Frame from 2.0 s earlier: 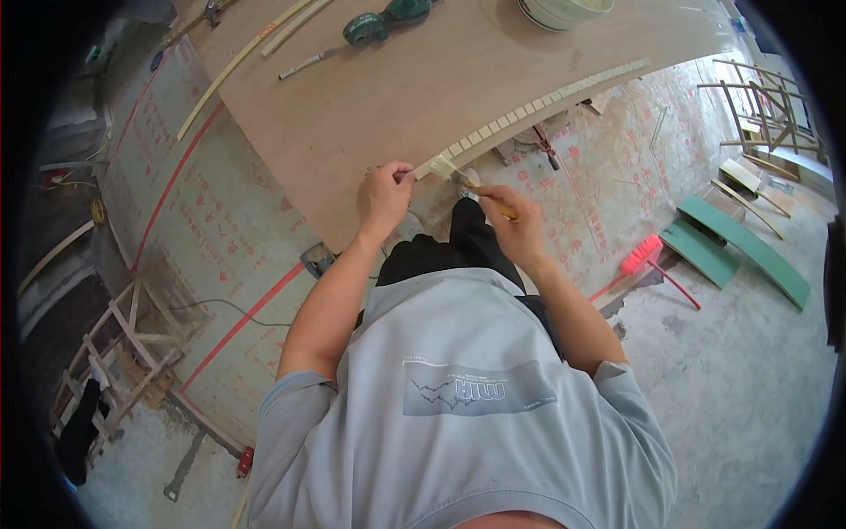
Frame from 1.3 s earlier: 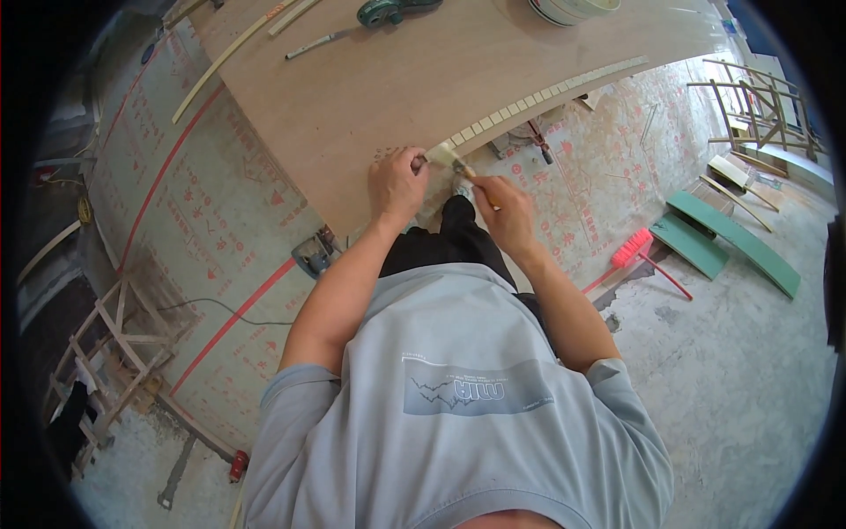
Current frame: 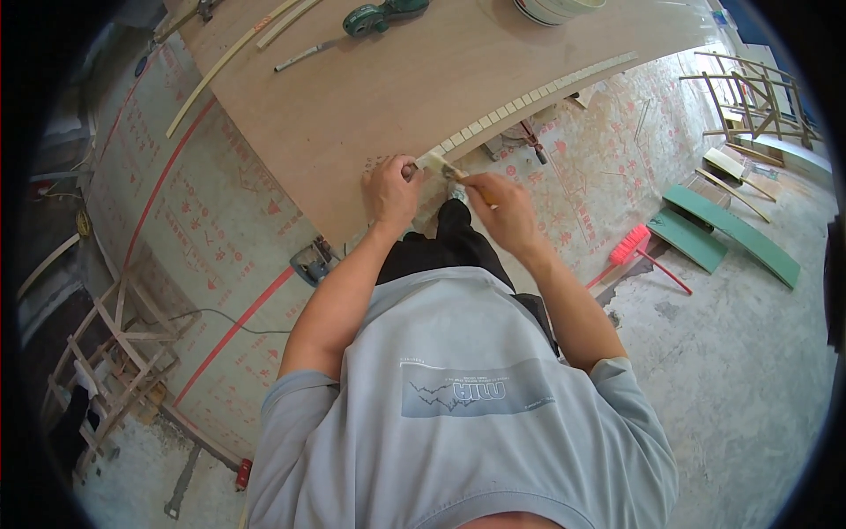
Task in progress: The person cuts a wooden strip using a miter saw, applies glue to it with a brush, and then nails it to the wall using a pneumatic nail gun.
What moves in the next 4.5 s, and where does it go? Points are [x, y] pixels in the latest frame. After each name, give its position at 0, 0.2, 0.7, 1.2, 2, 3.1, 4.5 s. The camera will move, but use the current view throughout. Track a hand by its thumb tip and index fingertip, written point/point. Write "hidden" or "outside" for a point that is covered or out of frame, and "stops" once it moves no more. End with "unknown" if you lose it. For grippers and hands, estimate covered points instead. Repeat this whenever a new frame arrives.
glue brush with wooden handle: [456, 175] [454, 170] [456, 172] [548, 122] [510, 138] outside [526, 131]
left hand: [419, 172]/[414, 165] [421, 172]/[414, 164] [418, 173]/[410, 164] [414, 174]/[406, 165] stops
right hand: [474, 186]/[473, 179] [472, 180]/[469, 173] [480, 180]/[478, 173] [560, 144]/[558, 135] [531, 160]/[527, 153] outside [542, 154]/[539, 144]

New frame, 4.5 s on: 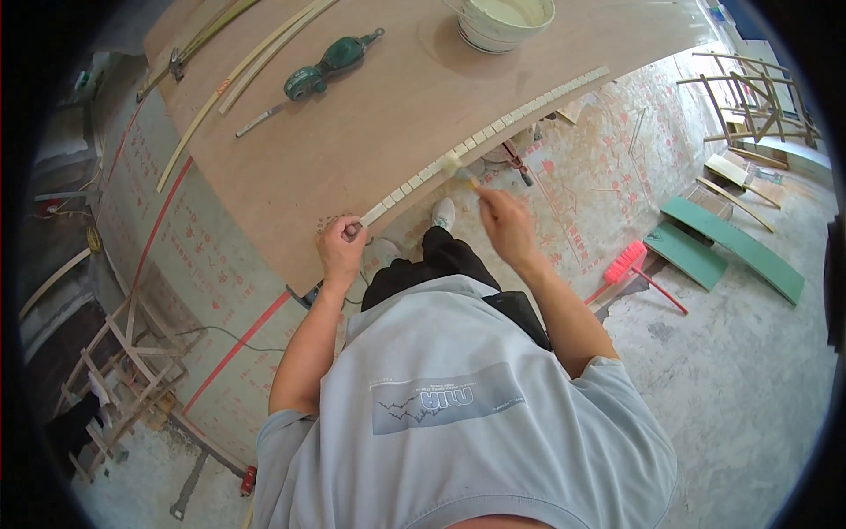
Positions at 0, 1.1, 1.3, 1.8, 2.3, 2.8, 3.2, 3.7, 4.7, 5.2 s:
glue brush with wooden handle: [468, 179] [495, 156] [476, 163] [544, 131] [543, 133] [390, 232] [389, 230] [389, 230] [552, 32] [552, 32]
left hand: [365, 229]/[358, 221] [365, 227]/[358, 218] [364, 228]/[358, 221] [365, 229]/[358, 221] [369, 227]/[362, 221] [369, 225]/[362, 218] [373, 224]/[364, 216] [372, 222]/[364, 216] [357, 224]/[352, 216] [275, 350]/[285, 353]
right hand: [485, 201]/[482, 190] [512, 173]/[509, 165] [499, 177]/[492, 168] [555, 164]/[547, 149] [556, 169]/[547, 148] [426, 254]/[405, 244] [425, 252]/[406, 241] [435, 245]/[414, 234] [593, 6]/outside [577, 188]/[574, 194]

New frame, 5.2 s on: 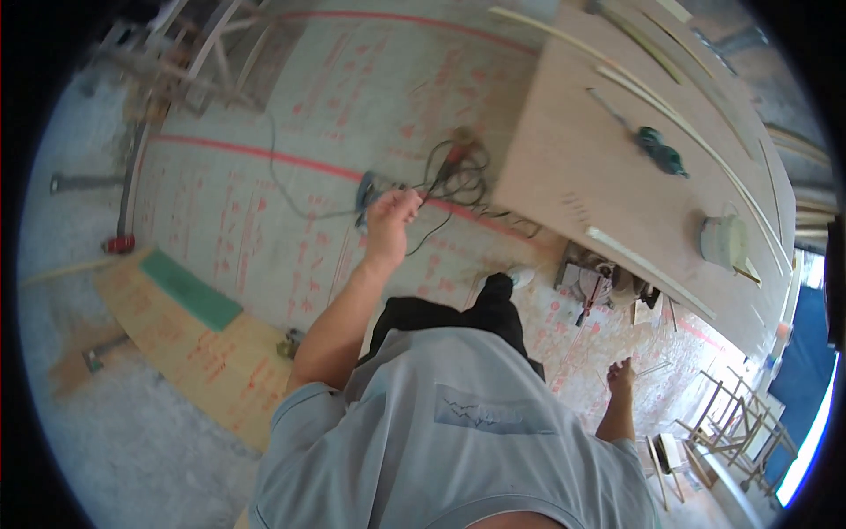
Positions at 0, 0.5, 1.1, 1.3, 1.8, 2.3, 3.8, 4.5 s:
left hand: [401, 199]/[404, 213] [253, 306]/[262, 306] [203, 232]/[212, 239] [203, 169]/[207, 174] [266, 48]/[259, 52] outside outside outside
right hand: [628, 350]/[618, 353] [522, 305]/[523, 309] [409, 158]/[414, 158] [367, 64]/[373, 68] outside/[414, 2] outside outside outside

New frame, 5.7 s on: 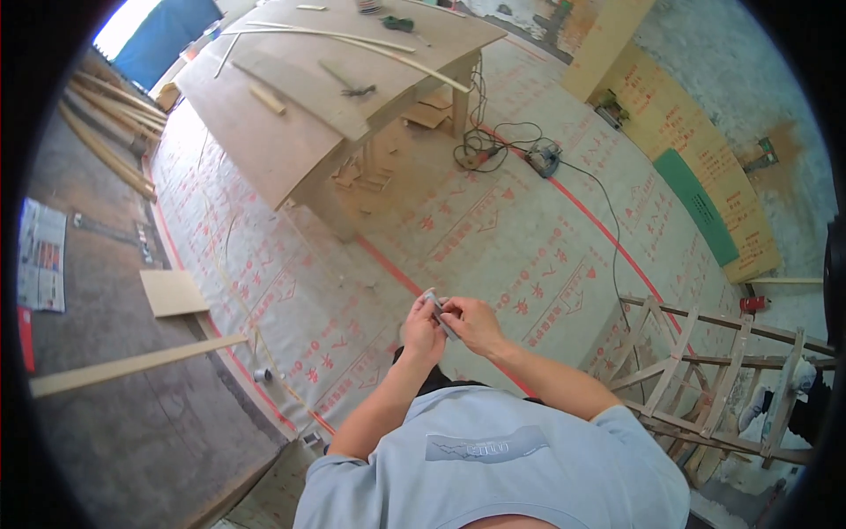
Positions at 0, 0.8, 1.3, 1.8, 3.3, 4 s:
bunch of long silver nail strips: [440, 315] [587, 36] outside outside outside outside
left hand: [424, 298]/[429, 289] [576, 95]/[576, 93] [565, 36]/[567, 37] outside outside outside
right hand: [444, 314]/[446, 312] [588, 113]/[589, 109] [587, 42]/[587, 40] outside/[538, 2] outside outside

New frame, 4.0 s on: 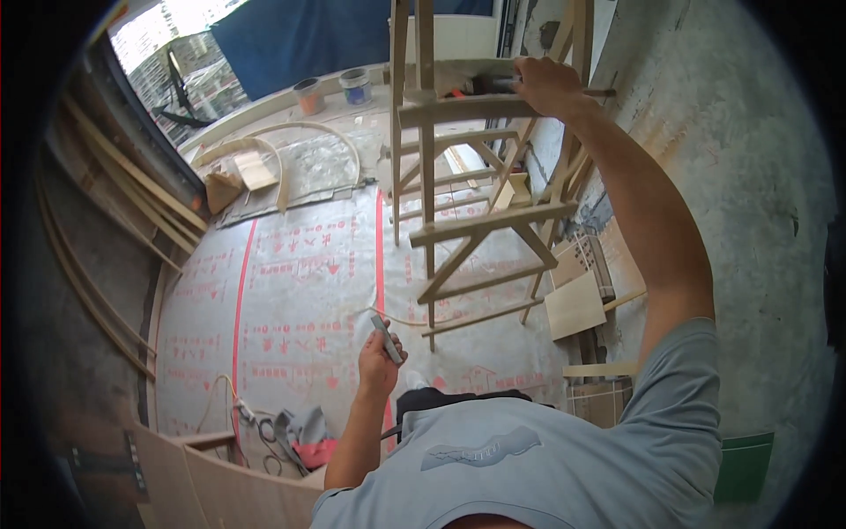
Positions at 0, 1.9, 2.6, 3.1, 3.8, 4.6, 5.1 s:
gray pneumatic nail gun: [492, 85] [465, 332] [452, 330] [447, 345] [442, 292] [242, 357] [231, 262]
short shiny piece of nail strip: hidden hidden hidden hidden hidden [407, 273] [401, 311]
left hand: [380, 332]/[387, 323] [330, 69]/[354, 71] [400, 278]/[406, 263] [459, 291]/[476, 287] [485, 266]/[501, 290] [416, 282]/[415, 285] [405, 324]/[404, 323]
right hand: [510, 87]/[519, 76] [436, 330]/[447, 327] [456, 341]/[446, 341] [453, 351]/[444, 354] [417, 296]/[439, 298] [236, 338]/[236, 343] [241, 257]/[242, 252]

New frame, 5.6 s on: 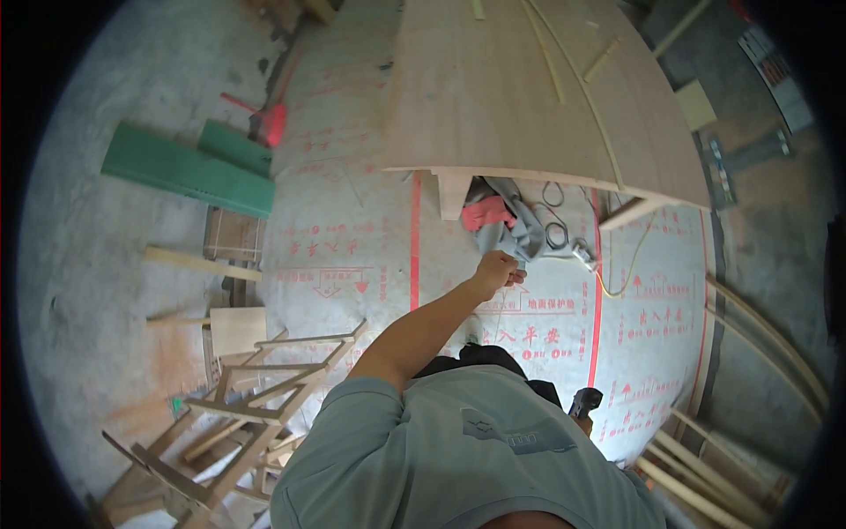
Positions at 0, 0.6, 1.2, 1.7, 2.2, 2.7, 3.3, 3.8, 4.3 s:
gray pneumatic nail gun: [584, 403] [577, 387] [578, 365] [585, 312] [553, 90] [409, 127] [388, 130] [381, 162] [376, 159]
short shiny piece of nail strip: [520, 274] hidden hidden [430, 112] [430, 112] hidden hidden hidden hidden
short gray nail strip: hidden [423, 123] hidden hidden [489, 68] hidden hidden hidden hidden
left hand: [513, 262]/[517, 264] [433, 167]/[429, 173] [421, 112]/[422, 108] [432, 111]/[434, 109] [472, 61]/[474, 65] [346, 125]/[339, 130] [341, 158]/[331, 171] [307, 169]/[327, 184] [385, 227]/[333, 246]
right hand: [572, 415]/[574, 416] [565, 405]/[570, 401] [564, 384]/[573, 378] [569, 328]/[581, 329] [525, 100]/[540, 84] [401, 138]/[392, 129] [388, 142]/[368, 144] [384, 149]/[363, 164] [380, 158]/[360, 171]

